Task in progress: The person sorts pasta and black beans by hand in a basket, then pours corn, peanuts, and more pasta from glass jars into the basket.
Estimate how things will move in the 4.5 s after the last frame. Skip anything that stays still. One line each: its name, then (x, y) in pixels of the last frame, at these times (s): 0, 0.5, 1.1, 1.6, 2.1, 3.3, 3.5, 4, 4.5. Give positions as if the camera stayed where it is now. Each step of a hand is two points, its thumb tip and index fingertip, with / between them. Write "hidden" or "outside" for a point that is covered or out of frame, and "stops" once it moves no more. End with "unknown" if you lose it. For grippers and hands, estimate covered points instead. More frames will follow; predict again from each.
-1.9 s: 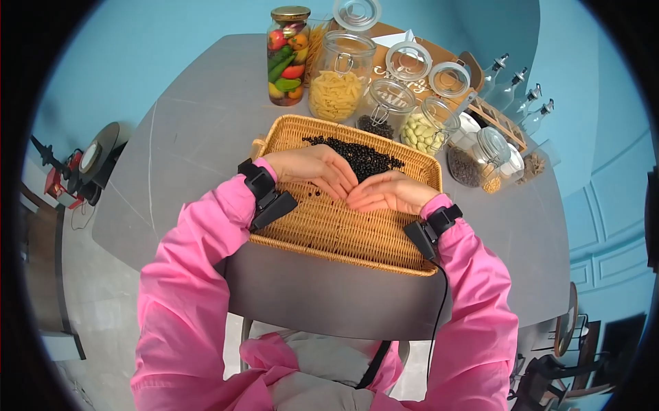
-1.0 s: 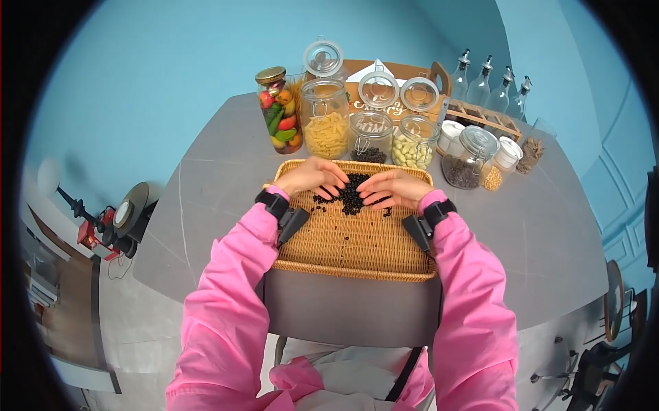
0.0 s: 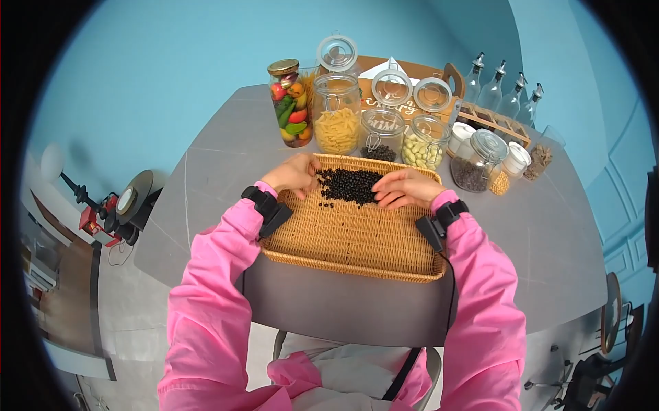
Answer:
black beans: (350, 185) (361, 184) (367, 180) (366, 182) (371, 185) (365, 191) stops
left hand: (324, 187)/(323, 170) (348, 201)/(338, 173) (357, 191)/(356, 172) (363, 189)/(365, 177) (369, 175)/(372, 174) (356, 153)/(358, 167) (357, 156)/(356, 169) (354, 148)/(348, 166) (360, 109)/(355, 132)
right hand: (380, 188)/(375, 188) (364, 205)/(388, 178) (368, 190)/(373, 176) (370, 181)/(370, 175) (376, 162)/(370, 170) (388, 158)/(384, 165) (388, 158)/(384, 165) (391, 157)/(388, 165) (397, 158)/(392, 172)

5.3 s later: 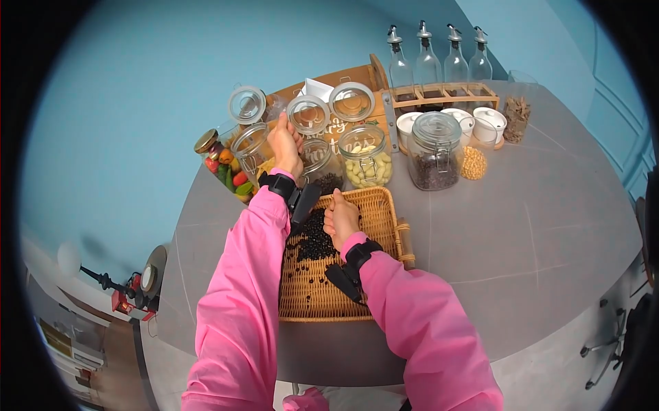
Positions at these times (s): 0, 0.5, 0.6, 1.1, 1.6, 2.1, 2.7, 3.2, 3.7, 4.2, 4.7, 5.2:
left hand: (282, 113)/(287, 132) (282, 113)/(288, 133) (282, 114)/(288, 133) (283, 114)/(292, 131) (298, 115)/(316, 127) (285, 130)/(296, 127) (316, 240)/(309, 210) (325, 252)/(314, 236) (317, 239)/(308, 236) (308, 231)/(302, 232) stops
right hand: (336, 189)/(334, 207) (335, 191)/(336, 207) (335, 191)/(336, 207) (332, 192)/(336, 207) (332, 192)/(335, 206) (333, 191)/(337, 205) (334, 189)/(339, 205) (330, 190)/(336, 207) (333, 182)/(337, 202) (310, 134)/(313, 158) (296, 101)/(302, 120) (295, 101)/(301, 124)

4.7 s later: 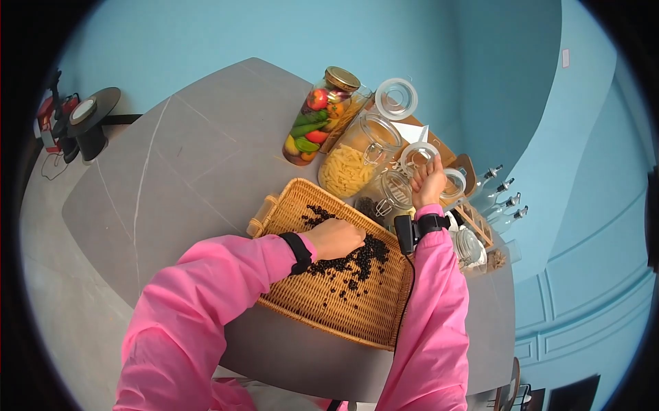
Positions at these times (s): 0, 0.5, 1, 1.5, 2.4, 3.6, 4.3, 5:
left hand: (363, 246)/(351, 239) (364, 247)/(354, 240) (364, 246)/(353, 238) (364, 245)/(353, 239) (358, 240)/(350, 233) (365, 228)/(356, 227) (384, 211)/(366, 220) (424, 151)/(415, 165)
right hand: (439, 154)/(432, 172) (437, 152)/(422, 169) (433, 152)/(427, 172) (407, 155)/(402, 175) (422, 176)/(420, 187) (348, 256)/(375, 236) (344, 267)/(363, 237) (343, 265)/(364, 240)

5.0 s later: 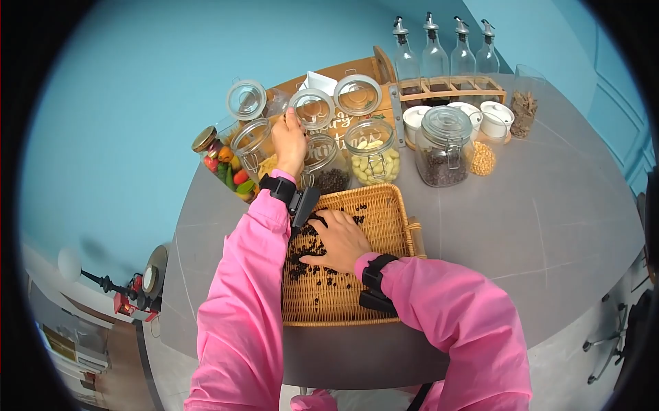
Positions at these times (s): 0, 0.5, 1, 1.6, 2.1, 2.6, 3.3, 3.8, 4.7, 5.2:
black beans: (307, 245) (307, 245) (307, 245) (307, 245) (307, 245) (307, 245) (307, 245) (300, 248) (281, 241) (287, 243)
left hand: (288, 108)/(298, 123) (298, 113)/(304, 128) (300, 113)/(307, 128) (309, 113)/(310, 128) (309, 118)/(311, 131) (317, 122)/(319, 135) (331, 130)/(320, 145) (276, 170)/(284, 182) (269, 187)/(279, 197) (261, 185)/(272, 194)

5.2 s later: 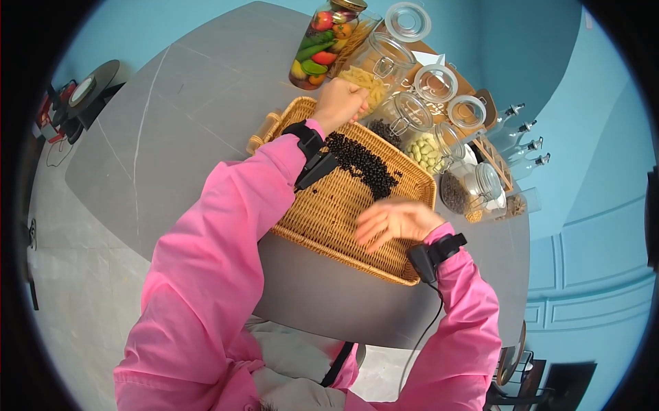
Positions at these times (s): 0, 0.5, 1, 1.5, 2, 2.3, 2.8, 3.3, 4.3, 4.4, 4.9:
black beans: (361, 164) (361, 164) (366, 158) (365, 160) (377, 159) (363, 157) (363, 156) (361, 152) (368, 154) stops
left hand: (366, 91)/(363, 107) (312, 197)/(310, 200) (348, 175)/(338, 179) (347, 182)/(343, 190) (358, 158)/(366, 163) (351, 141)/(346, 132) (329, 156)/(321, 127) (345, 157)/(342, 132) (357, 157)/(365, 141) (358, 156)/(365, 141) (361, 156)/(366, 146)
right hand: (384, 199)/(359, 217) (372, 192)/(351, 205) (366, 168)/(348, 178) (387, 176)/(371, 182) (375, 164)/(360, 168) (391, 168)/(390, 166) (370, 184)/(399, 173) (362, 168)/(381, 157) (370, 162)/(377, 151) (369, 163)/(375, 153) (369, 159)/(370, 150)

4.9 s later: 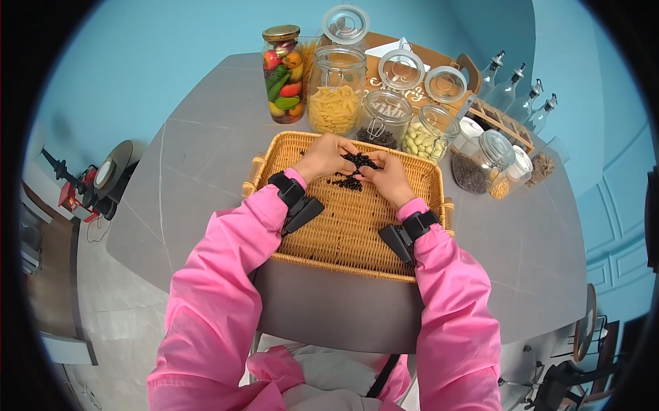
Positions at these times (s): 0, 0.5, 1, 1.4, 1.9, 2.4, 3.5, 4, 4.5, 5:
black beans: (359, 162) (359, 161) (363, 166) (362, 164) (361, 170) (358, 170) (359, 177) stops
left hand: (352, 167)/(355, 157) (353, 166)/(357, 156) (358, 161)/(363, 157) (359, 153)/(364, 152) (361, 156)/(367, 157) (355, 141)/(355, 147) (356, 132)/(340, 150) (401, 56)/(399, 76) (390, 69)/(393, 83) (395, 67)/(395, 86)
right hand: (361, 168)/(360, 159) (365, 163)/(362, 157) (368, 156)/(366, 155) (372, 152)/(366, 152) (373, 151)/(366, 151) (384, 146)/(380, 157) (381, 146)/(387, 170) (378, 151)/(386, 173) stops

